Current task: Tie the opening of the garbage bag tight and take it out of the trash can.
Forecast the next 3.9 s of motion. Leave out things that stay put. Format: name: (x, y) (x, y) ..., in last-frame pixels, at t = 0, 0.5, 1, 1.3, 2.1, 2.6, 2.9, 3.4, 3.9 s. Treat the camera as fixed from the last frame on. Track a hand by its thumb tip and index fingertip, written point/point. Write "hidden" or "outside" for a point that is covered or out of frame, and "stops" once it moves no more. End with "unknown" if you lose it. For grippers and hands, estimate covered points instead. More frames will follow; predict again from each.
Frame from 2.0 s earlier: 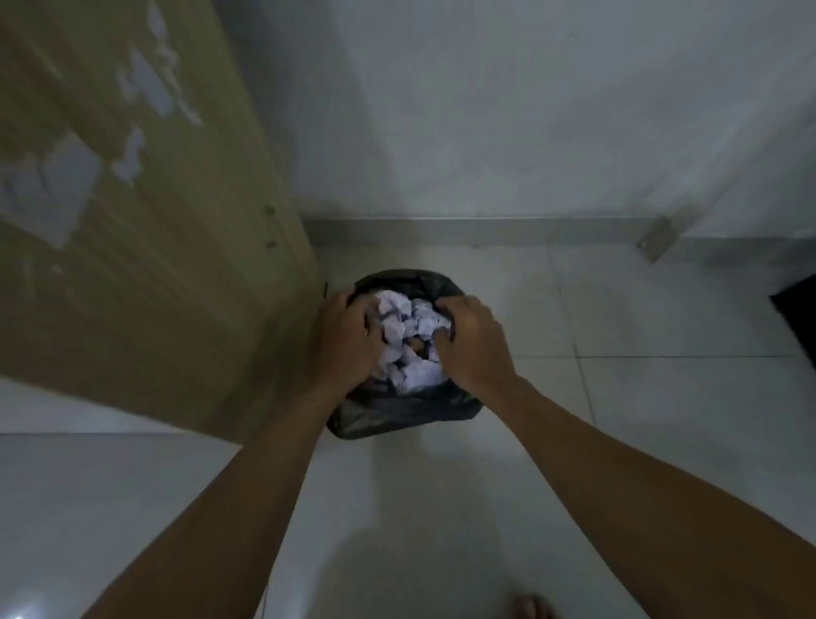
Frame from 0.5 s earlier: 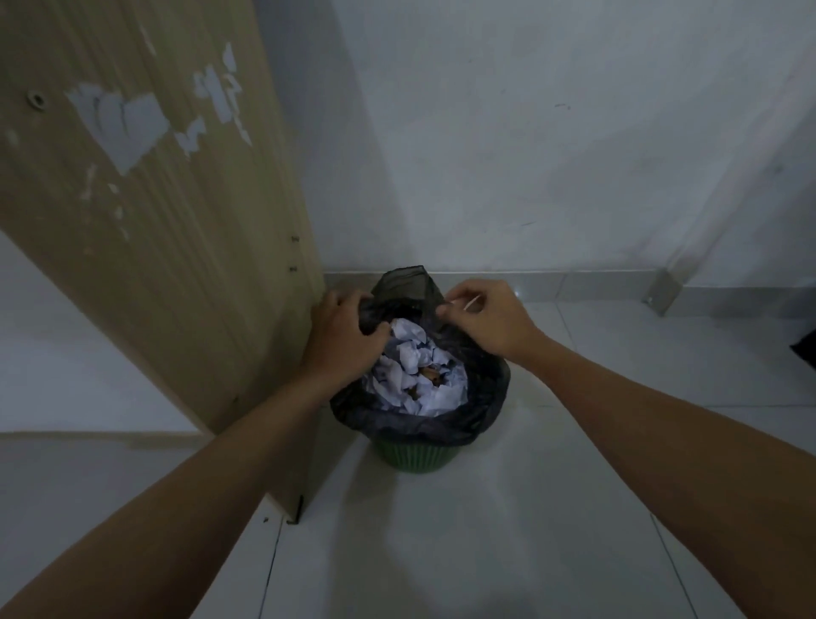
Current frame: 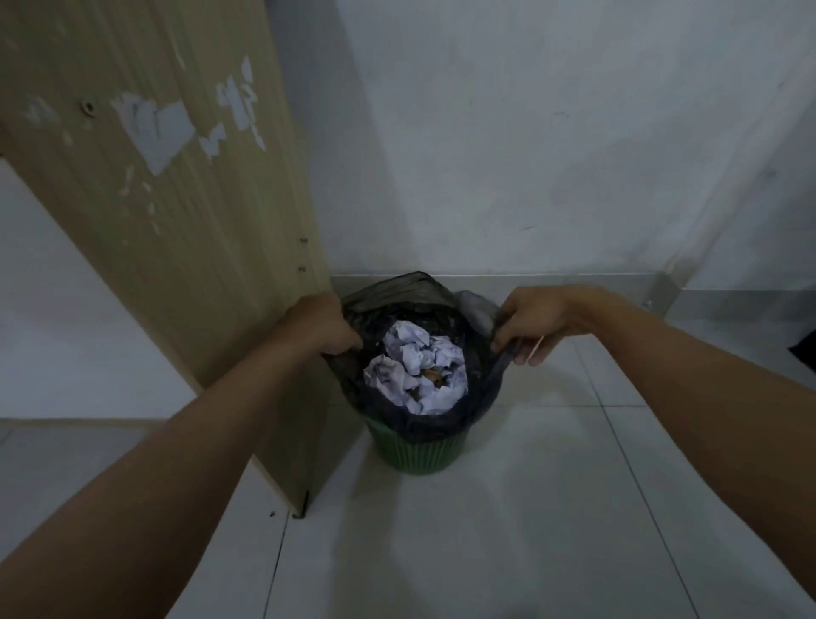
left hand: (365, 344)/(334, 328) (417, 375)/(401, 316) (349, 278)/(351, 288) (403, 309)/(389, 298) (367, 284)/(377, 291) (354, 287)/(370, 298) (355, 264)/(397, 291) (396, 275)/(418, 298) (413, 275)/(420, 300)
right hand: (497, 349)/(500, 348) (439, 351)/(430, 317) (453, 292)/(451, 297) (423, 307)/(435, 309) (467, 284)/(453, 289) (465, 284)/(459, 287) (474, 272)/(430, 283) (426, 276)/(426, 281) (424, 301)/(417, 295)

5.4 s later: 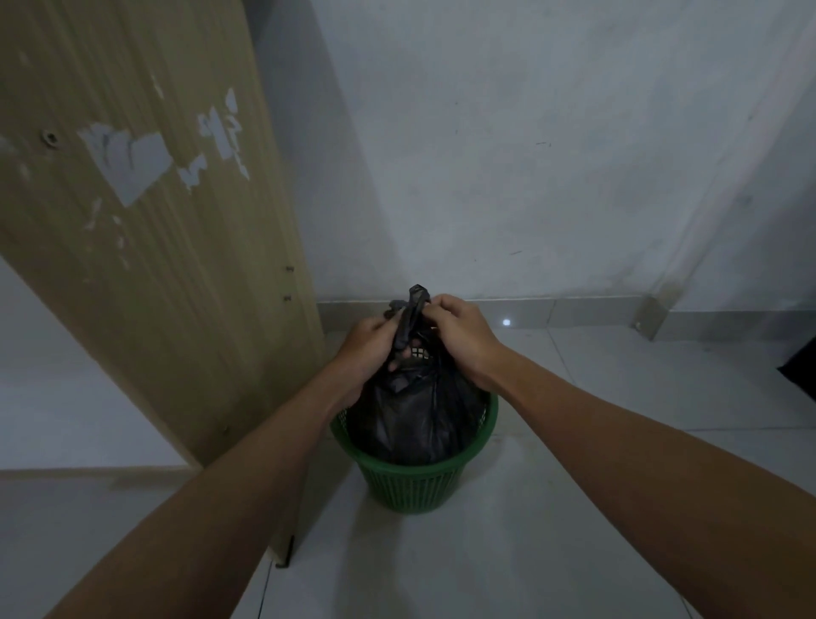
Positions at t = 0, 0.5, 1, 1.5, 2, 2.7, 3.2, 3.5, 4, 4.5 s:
filled black garbage bag: (414, 402) (418, 407) (413, 404) (412, 406) (412, 406) (410, 407) (418, 402) (422, 388) (427, 354) (446, 232)
left hand: (407, 309)/(414, 338) (417, 341)/(423, 338) (403, 318)/(412, 329) (379, 318)/(379, 348) (381, 324)/(376, 354) (408, 352)/(410, 348) (417, 410)/(383, 326) (427, 400)/(401, 326) (426, 341)/(395, 296) (443, 214)/(394, 181)
right hand: (420, 308)/(416, 321) (426, 323)/(423, 337) (404, 327)/(420, 349) (436, 355)/(436, 358) (461, 363)/(470, 371) (396, 407)/(394, 359) (406, 362)/(411, 362) (408, 342)/(414, 344) (414, 283)/(408, 283) (424, 143)/(426, 141)

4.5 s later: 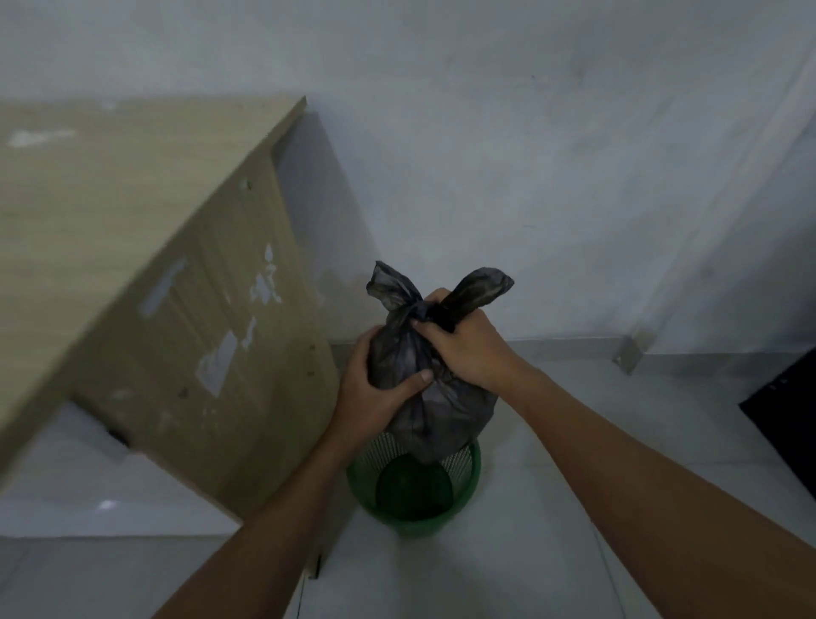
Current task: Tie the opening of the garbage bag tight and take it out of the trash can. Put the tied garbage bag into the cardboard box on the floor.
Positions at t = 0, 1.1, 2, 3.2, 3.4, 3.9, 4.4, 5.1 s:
filled black garbage bag: (431, 383) hidden hidden outside outside outside outside outside

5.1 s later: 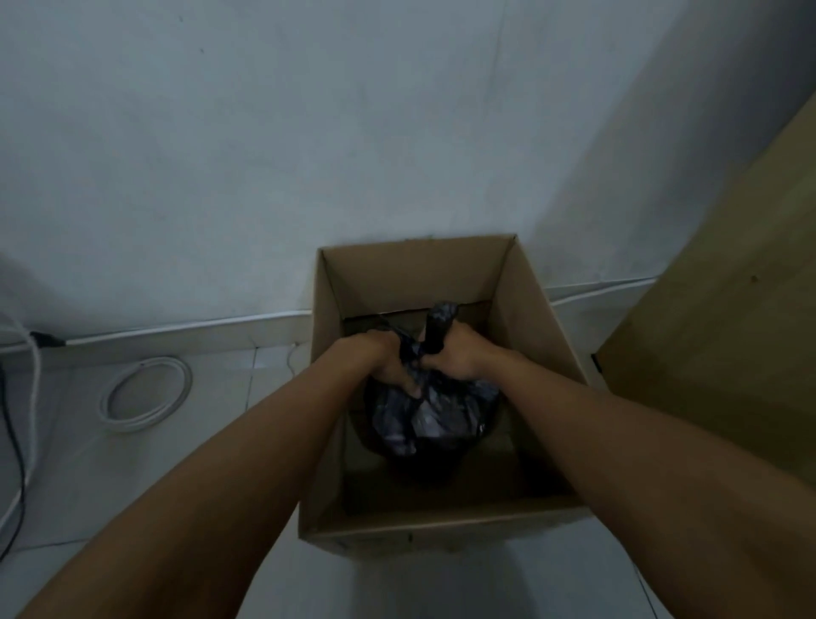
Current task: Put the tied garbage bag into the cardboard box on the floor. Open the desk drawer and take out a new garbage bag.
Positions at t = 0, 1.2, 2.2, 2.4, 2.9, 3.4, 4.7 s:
filled black garbage bag: (427, 406) (449, 355) (449, 355) (449, 355) hidden hidden hidden

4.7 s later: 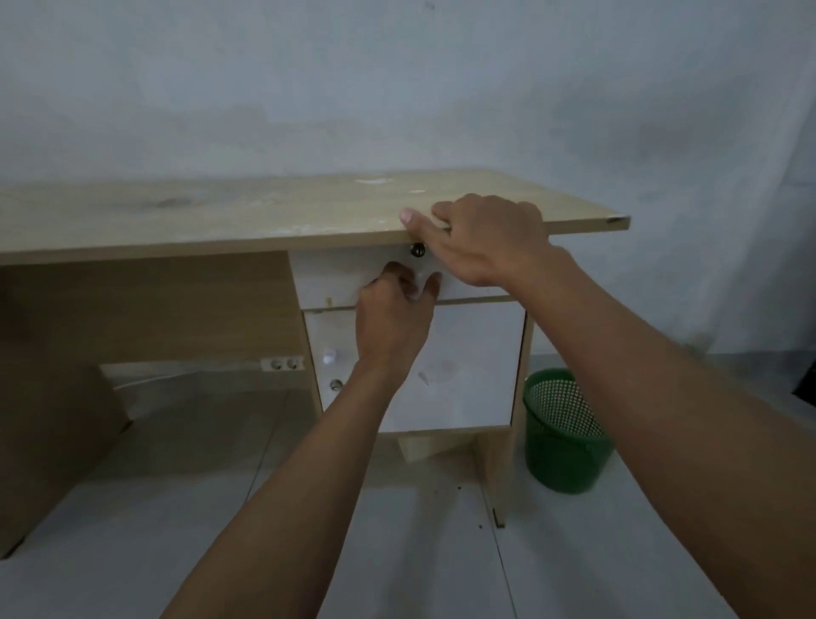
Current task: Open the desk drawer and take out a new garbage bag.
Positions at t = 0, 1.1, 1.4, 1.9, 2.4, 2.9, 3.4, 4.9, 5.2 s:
white desk drawer: (402, 274) (414, 305) (417, 310) (425, 294) (429, 322) (427, 347) (427, 353) (437, 376) (437, 372)
new black garbage bag: hidden hidden hidden (395, 247) (395, 247) (395, 247) (395, 247) (405, 317) (396, 322)
left hand: (435, 274)/(415, 283) (434, 306)/(432, 320) (435, 315)/(433, 329) (436, 328)/(438, 333) (443, 348)/(433, 347) (442, 366)/(429, 369) (435, 379)/(430, 379) (444, 415)/(443, 412) (448, 410)/(444, 413)
right hand: (406, 209)/(443, 232) (405, 213)/(438, 223) (405, 214)/(437, 215) (411, 206)/(436, 204) (411, 214)/(440, 206) (411, 229)/(440, 216) (418, 233)/(433, 223) (467, 308)/(499, 301) (475, 315)/(497, 328)

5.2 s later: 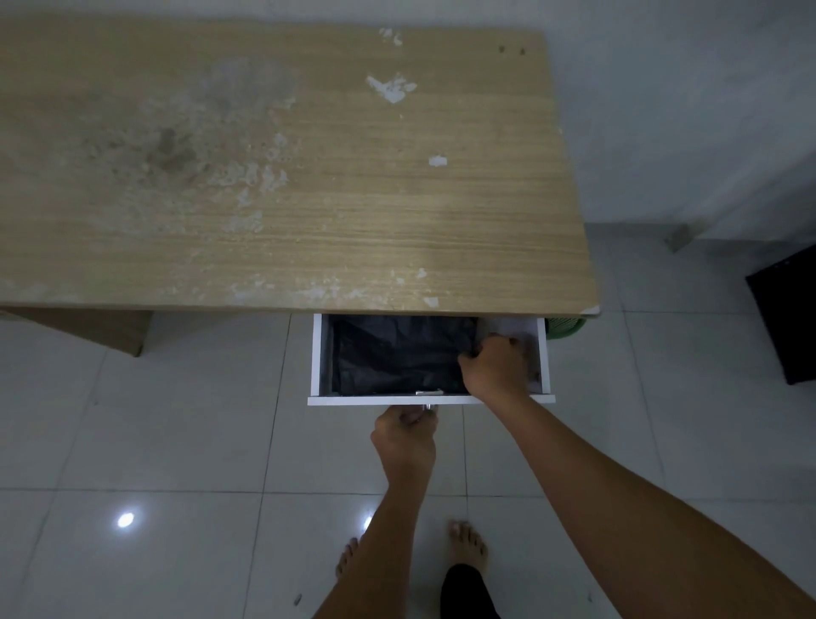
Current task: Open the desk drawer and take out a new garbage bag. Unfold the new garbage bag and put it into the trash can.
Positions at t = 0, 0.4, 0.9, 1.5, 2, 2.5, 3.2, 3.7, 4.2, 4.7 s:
white desk drawer: (431, 365) (432, 363) (443, 366) (427, 335) (430, 319) hidden hidden (475, 344) (475, 344) hidden
new black garbage bag: (405, 355) (424, 352) (432, 340) (481, 239) (498, 149) (492, 163) (515, 210) outside outside outside
left hand: (432, 416)/(429, 424) (436, 413)/(433, 416) (442, 394)/(444, 401) (424, 357)/(428, 357) (433, 328)/(430, 331) (392, 302)/(406, 292) (334, 154)/(411, 201) outside outside outside
right hand: (462, 354)/(476, 360) (491, 336)/(479, 346) (531, 302)/(529, 299) (570, 188)/(560, 187) (576, 128)/(555, 109) (567, 145)/(551, 126) (693, 210)/(684, 185) outside/(814, 128) outside outside

